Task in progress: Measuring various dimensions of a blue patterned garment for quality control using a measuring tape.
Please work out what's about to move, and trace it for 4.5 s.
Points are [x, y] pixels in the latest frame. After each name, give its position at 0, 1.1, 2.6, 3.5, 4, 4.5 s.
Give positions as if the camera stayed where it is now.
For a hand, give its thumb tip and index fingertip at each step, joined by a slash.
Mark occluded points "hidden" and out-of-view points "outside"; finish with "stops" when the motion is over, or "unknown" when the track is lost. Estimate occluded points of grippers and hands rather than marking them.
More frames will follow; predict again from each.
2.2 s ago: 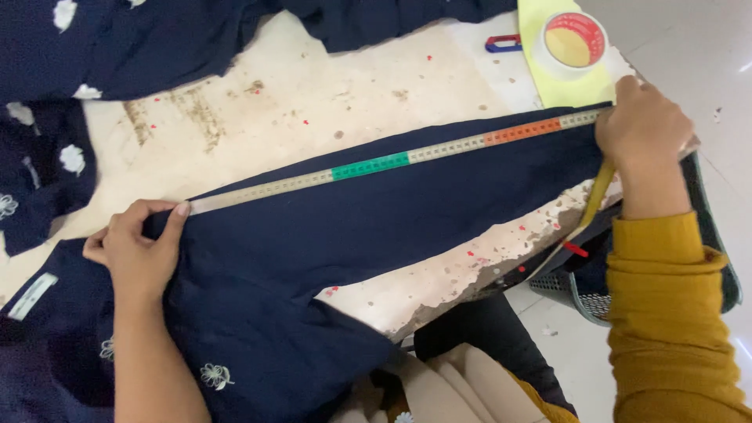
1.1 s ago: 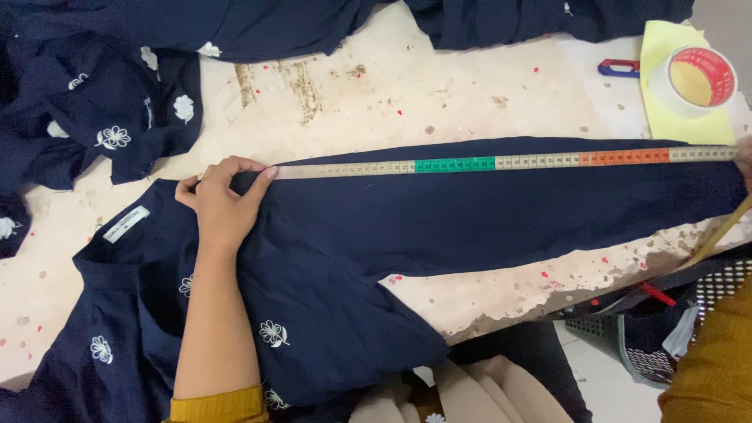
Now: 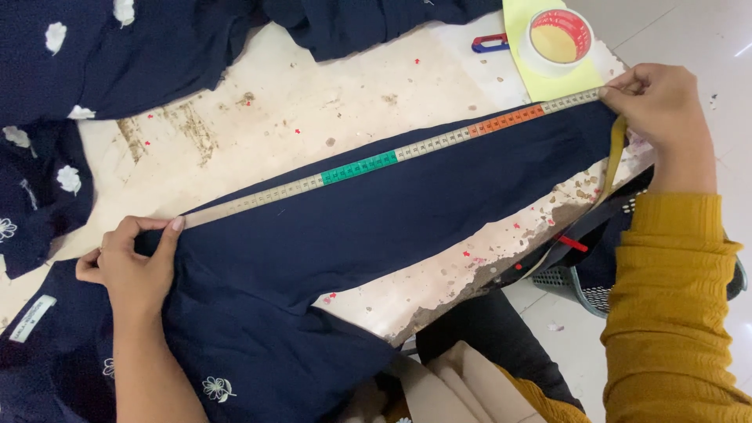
multicolored measuring tape: [432, 143] [433, 147] [538, 285] [517, 222] [501, 334] [620, 261]
navy shirt with embroidered white flowers: [241, 341] [241, 341] [258, 328] [257, 245] [252, 236] [306, 279]
left hand: [180, 223]/[169, 229] [181, 226]/[170, 234] [319, 319]/[300, 244] outside outside outside
right hand: [603, 93]/[610, 96] [604, 96]/[612, 96] [648, 283]/[602, 240] [417, 128]/[407, 114] [544, 307]/[516, 270] [661, 277]/[637, 249]

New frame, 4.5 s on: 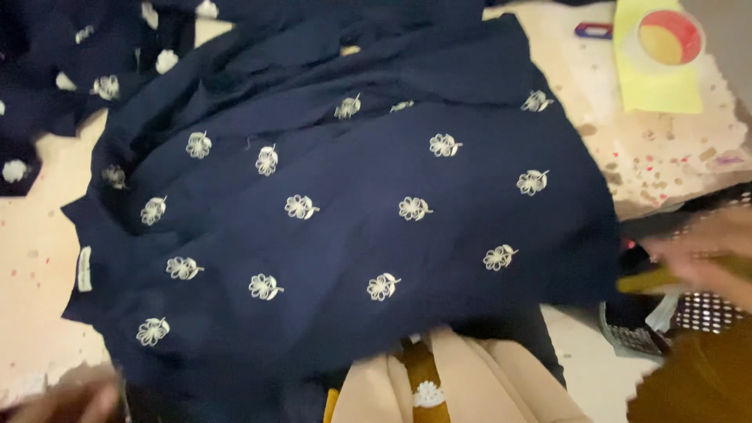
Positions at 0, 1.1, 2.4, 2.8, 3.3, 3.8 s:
multicolored measuring tape: [649, 280] [570, 186] [550, 248] [542, 237] [572, 234] [571, 234]
navy shirt with embroidered white flowers: [341, 217] [352, 189] [343, 193] [345, 191] [367, 196] [373, 193]
left hand: [124, 362]/[121, 360] [229, 204]/[202, 166] [238, 240]/[217, 204] [266, 217]/[237, 178] [110, 282]/[71, 263] [109, 284]/[98, 298]
right hand: [686, 297]/[669, 265] [586, 40]/[596, 71] [549, 126]/[551, 101] [517, 109]/[507, 81] [537, 110]/[522, 86] [538, 108]/[524, 85]

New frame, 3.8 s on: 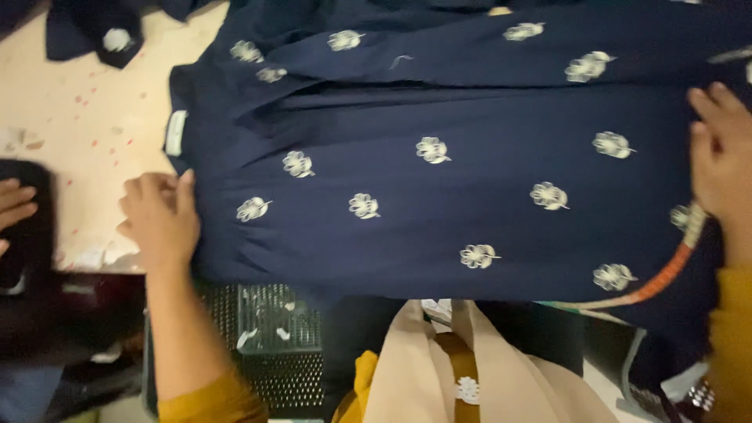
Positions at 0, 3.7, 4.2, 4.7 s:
multicolored measuring tape: [670, 270] [501, 185] [498, 190] [505, 186]
navy shirt with embroidered white flowers: [464, 165] [444, 148] stops
right hand: [700, 122]/[693, 92] outside outside outside

